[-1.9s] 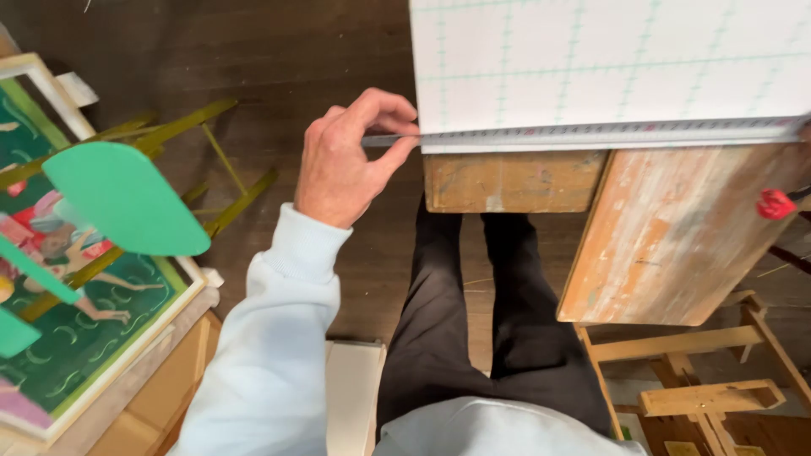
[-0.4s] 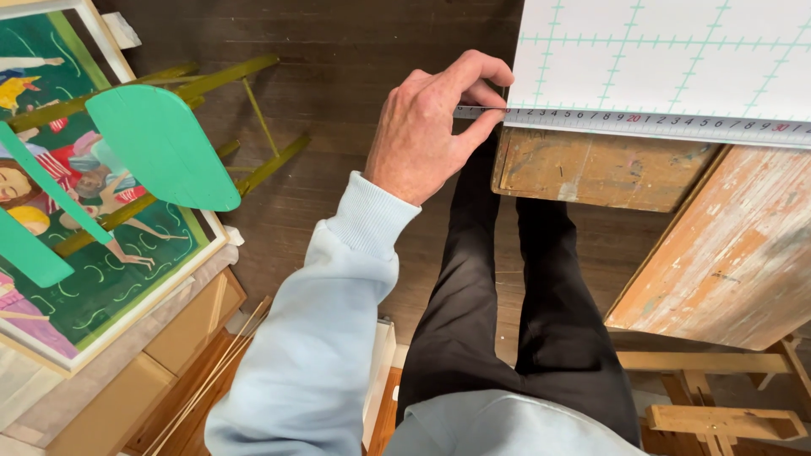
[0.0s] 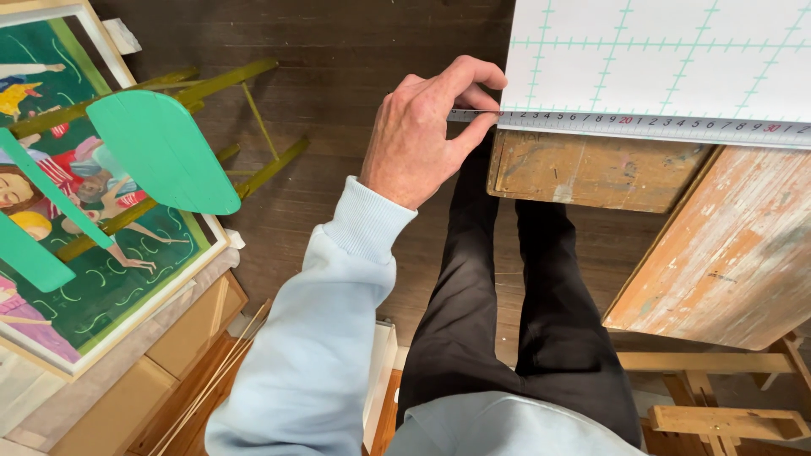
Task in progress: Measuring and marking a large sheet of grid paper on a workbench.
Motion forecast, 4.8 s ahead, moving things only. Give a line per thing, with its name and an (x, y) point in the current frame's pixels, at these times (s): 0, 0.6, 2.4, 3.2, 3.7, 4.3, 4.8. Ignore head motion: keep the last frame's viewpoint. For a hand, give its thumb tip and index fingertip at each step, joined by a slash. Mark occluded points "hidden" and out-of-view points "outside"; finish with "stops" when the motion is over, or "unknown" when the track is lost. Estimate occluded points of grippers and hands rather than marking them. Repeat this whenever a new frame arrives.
metal tape measure: (653, 124) (704, 132) (751, 128) (756, 125) stops
left hand: (491, 112)/(493, 84) (477, 124)/(480, 107) (714, 124)/(713, 118) (728, 110)/(727, 109) stops

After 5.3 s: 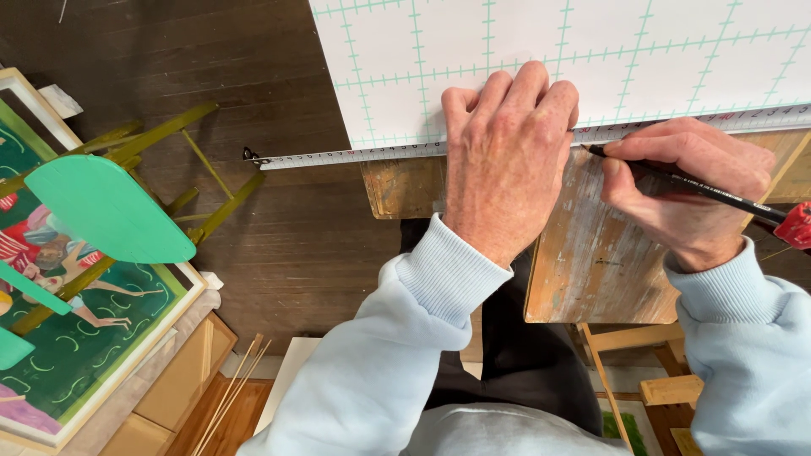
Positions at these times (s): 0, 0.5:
metal tape measure: (585, 134) (674, 122)
black pencil with red topper: (699, 187) outside
right hand: (611, 151)/(625, 148) outside

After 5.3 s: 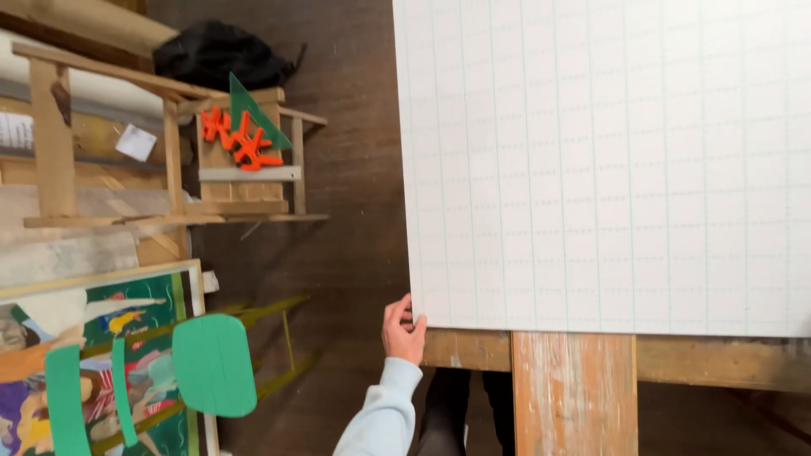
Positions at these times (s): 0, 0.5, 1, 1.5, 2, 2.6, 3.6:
large white grid sheet: (608, 165) (633, 187) (590, 234) (571, 247) (597, 191) (600, 204) (560, 243)
paint-stained wooden board: (575, 396) (575, 396) (576, 402) (570, 400) (570, 408) (549, 420) (524, 398)
left hand: (424, 318)/(412, 295) (419, 307)/(407, 286) stops

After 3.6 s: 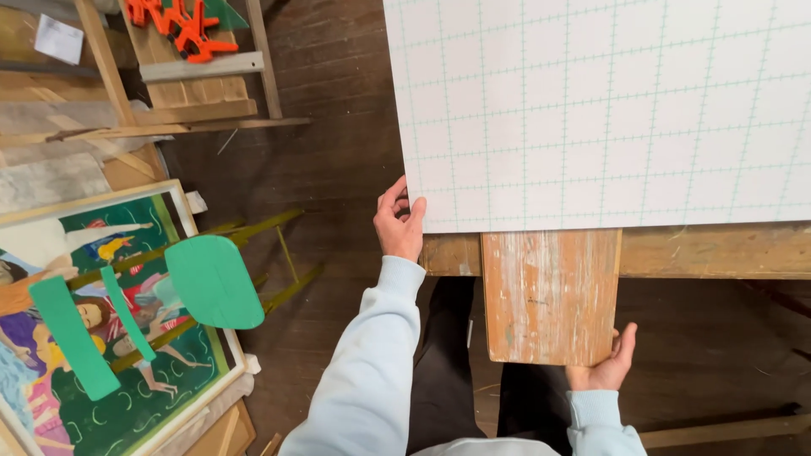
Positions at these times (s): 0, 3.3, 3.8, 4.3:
left hand: (424, 202)/(411, 178) outside outside outside

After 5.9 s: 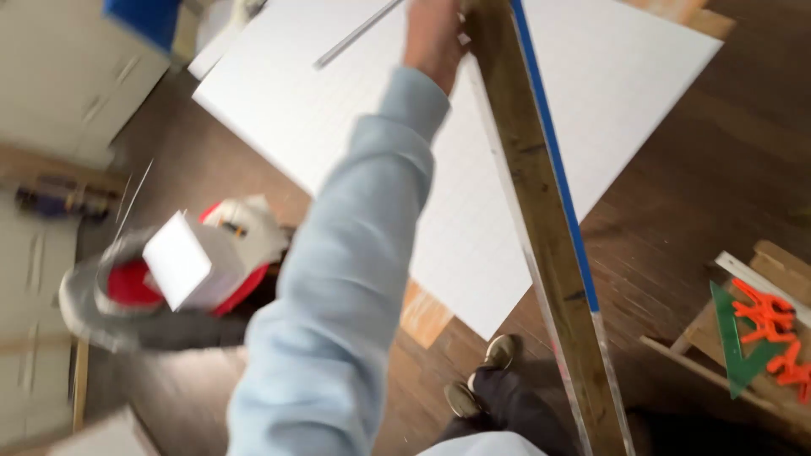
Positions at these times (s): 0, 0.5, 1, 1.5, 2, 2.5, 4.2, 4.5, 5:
long straightedge with blue tape: (526, 158) (577, 189) (514, 162) (507, 147) (493, 168) (473, 205) (539, 174) stops
left hand: outside (571, 158)/(571, 145) (520, 146)/(521, 126) (446, 201)/(460, 174) (394, 278)/(413, 245) (397, 307)/(426, 268) (627, 348)/(630, 314) (809, 333)/outside (779, 319)/(803, 294)

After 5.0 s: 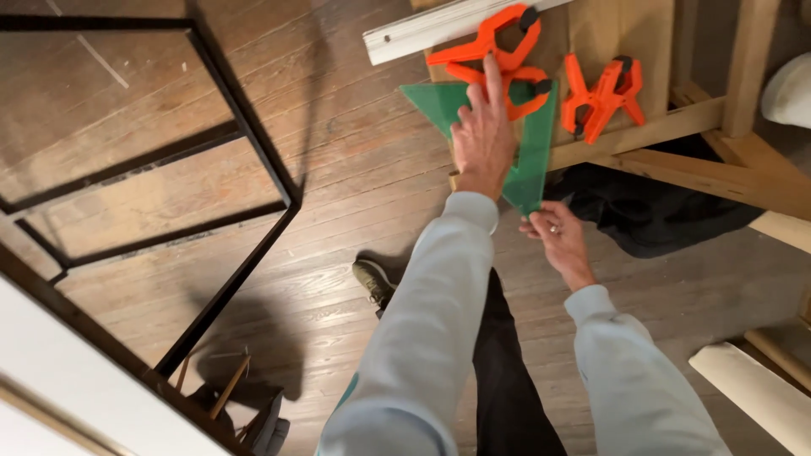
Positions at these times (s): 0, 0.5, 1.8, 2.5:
green set square: (513, 127) (514, 189) (222, 425) outside
pair of orange spring clamps: (501, 63) (484, 149) outside outside
left hand: (500, 120)/(484, 56) (457, 224)/(437, 175) outside outside
right hand: (534, 215)/(534, 207) (541, 270)/(540, 259) (232, 393)/(238, 383) outside

